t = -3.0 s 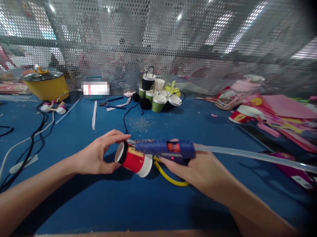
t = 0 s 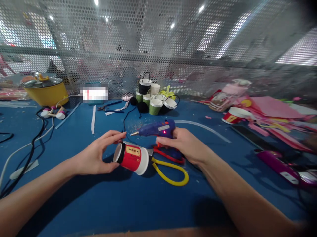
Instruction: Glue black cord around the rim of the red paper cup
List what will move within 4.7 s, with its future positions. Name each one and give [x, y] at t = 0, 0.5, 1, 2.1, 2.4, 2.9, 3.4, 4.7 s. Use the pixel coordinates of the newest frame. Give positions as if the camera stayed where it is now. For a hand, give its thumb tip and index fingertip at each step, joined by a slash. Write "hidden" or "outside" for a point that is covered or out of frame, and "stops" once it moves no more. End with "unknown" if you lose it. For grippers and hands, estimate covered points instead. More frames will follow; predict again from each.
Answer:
red paper cup: [132, 158] [130, 157] [132, 163] [137, 165] [133, 162] [128, 164] [130, 165] [134, 163]
blue hot glue gun: [158, 129] [149, 129] [152, 132] stops
black cord: [124, 128] [122, 127] [124, 130] [133, 132] [133, 133] [129, 134] stops
left hand: [117, 161]/[128, 133] [116, 159]/[128, 131] [118, 164]/[124, 125] [121, 163]/[127, 133] [128, 165]/[126, 136] [133, 168]/[128, 142] [134, 171]/[129, 138] [126, 163]/[127, 138]
right hand: [155, 138]/[160, 143] [148, 129]/[153, 134] [120, 143]/[124, 145] [131, 139]/[136, 145] [131, 141]/[135, 146] [126, 146]/[128, 150] [128, 146]/[133, 151] [129, 140]/[132, 145]

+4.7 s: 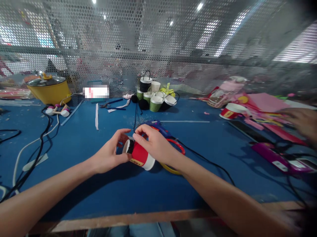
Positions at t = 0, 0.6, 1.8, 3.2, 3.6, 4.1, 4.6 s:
red paper cup: [139, 154] [143, 158] [136, 148] stops
blue hot glue gun: [155, 125] [155, 125] [157, 130] [162, 139] [162, 138] [162, 138] [161, 136]
black cord: [134, 127] [134, 125] [132, 124] [130, 124] stops
left hand: [131, 154]/[132, 132] [133, 161]/[139, 143] [127, 149]/[130, 132] [126, 149]/[129, 130] [125, 151]/[131, 130] stops
right hand: [134, 133]/[136, 138] [144, 109]/[143, 116] [153, 140]/[155, 143] [157, 144]/[158, 149] [158, 142]/[158, 145] [157, 143]/[160, 148] [156, 141]/[159, 148]

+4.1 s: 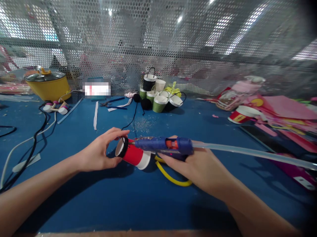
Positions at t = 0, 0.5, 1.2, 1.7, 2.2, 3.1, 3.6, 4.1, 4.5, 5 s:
red paper cup: [133, 154] [134, 155] [133, 154] [132, 152] [133, 154] [132, 150] [133, 154] [136, 159] [138, 162] [140, 164]
blue hot glue gun: [165, 145] [163, 143] [164, 148] [163, 154] [164, 147] [159, 120] [157, 131] stops
black cord: [129, 125] [128, 125] [128, 125] [128, 125] [126, 124] [126, 122] [125, 123] [129, 128] [137, 129] [135, 129]
left hand: [121, 157]/[131, 132] [120, 157]/[133, 133] [121, 157]/[131, 132] [121, 155]/[130, 130] [121, 157]/[130, 131] [120, 153]/[126, 124] [122, 158]/[128, 125] [123, 161]/[126, 121] [125, 164]/[131, 129] [125, 167]/[134, 130]
right hand: [159, 151]/[161, 156] [158, 148]/[161, 156] [161, 152]/[164, 157] [159, 159]/[162, 164] [162, 151]/[162, 156] [158, 125]/[163, 133] [138, 128]/[138, 132] [124, 141]/[128, 141] [133, 140]/[137, 140] [131, 140]/[136, 143]

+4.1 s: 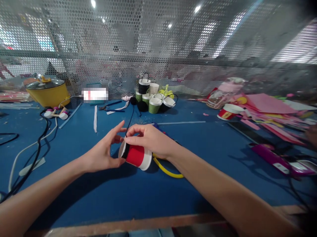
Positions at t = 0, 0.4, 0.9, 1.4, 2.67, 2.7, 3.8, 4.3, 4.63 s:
red paper cup: [135, 155] [137, 158] [139, 159] [139, 156] [131, 160] [131, 160] [132, 163] [140, 169] [145, 184]
black cord: [128, 128] [135, 128] [133, 129] [136, 125] [130, 129] [130, 129] [129, 131] [130, 135] [131, 132]
left hand: [124, 158]/[125, 122] [126, 160]/[129, 129] [126, 163]/[132, 130] [128, 164]/[131, 131] [128, 152]/[128, 145] [127, 152]/[128, 145] [127, 155]/[127, 148] [129, 165]/[135, 151] [131, 178]/[142, 143]
right hand: [124, 139]/[127, 139] [132, 139]/[135, 139] [130, 139]/[135, 141] [133, 135]/[136, 139] [130, 146]/[130, 150] [130, 146]/[130, 150] [130, 147]/[130, 150] [128, 134]/[130, 137] [123, 110]/[124, 113]

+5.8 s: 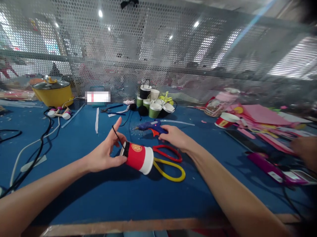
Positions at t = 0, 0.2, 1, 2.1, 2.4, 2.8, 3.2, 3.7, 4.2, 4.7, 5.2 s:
red paper cup: [137, 157] [136, 156] [133, 155] stops
blue hot glue gun: [153, 126] [153, 125] [158, 144] [158, 149] [158, 147] [159, 145] [158, 151] [157, 143] [158, 146] [159, 147] [156, 136]
right hand: [159, 136]/[155, 133] [154, 132]/[158, 136] [154, 152]/[153, 156] [155, 155]/[155, 160] [156, 153]/[155, 161] [157, 150]/[156, 158] [155, 155]/[157, 163] [157, 148]/[156, 157] [159, 150]/[157, 159] [158, 151]/[157, 160] [153, 144]/[156, 148]

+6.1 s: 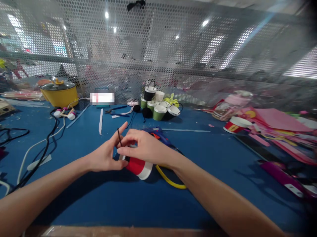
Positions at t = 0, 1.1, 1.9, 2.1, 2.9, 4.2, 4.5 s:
red paper cup: [137, 165] [141, 169] [135, 166] [135, 167] [137, 166] [143, 164] [141, 161]
blue hot glue gun: [157, 133] [157, 133] [157, 133] [157, 133] [157, 133] [154, 133] [159, 124]
black cord: [120, 138] [131, 135] [133, 137] [132, 137] [133, 137] [120, 142] [120, 140]
left hand: [127, 162]/[128, 123] [128, 171]/[131, 126] [139, 169]/[130, 131] [139, 169]/[131, 132] [132, 160]/[130, 131] [134, 163]/[123, 122] [131, 160]/[123, 121]
right hand: [122, 147]/[122, 150] [134, 145]/[137, 151] [133, 149]/[134, 154] [133, 149]/[135, 154] [133, 148]/[134, 151] [157, 138]/[159, 136] [163, 136]/[162, 136]

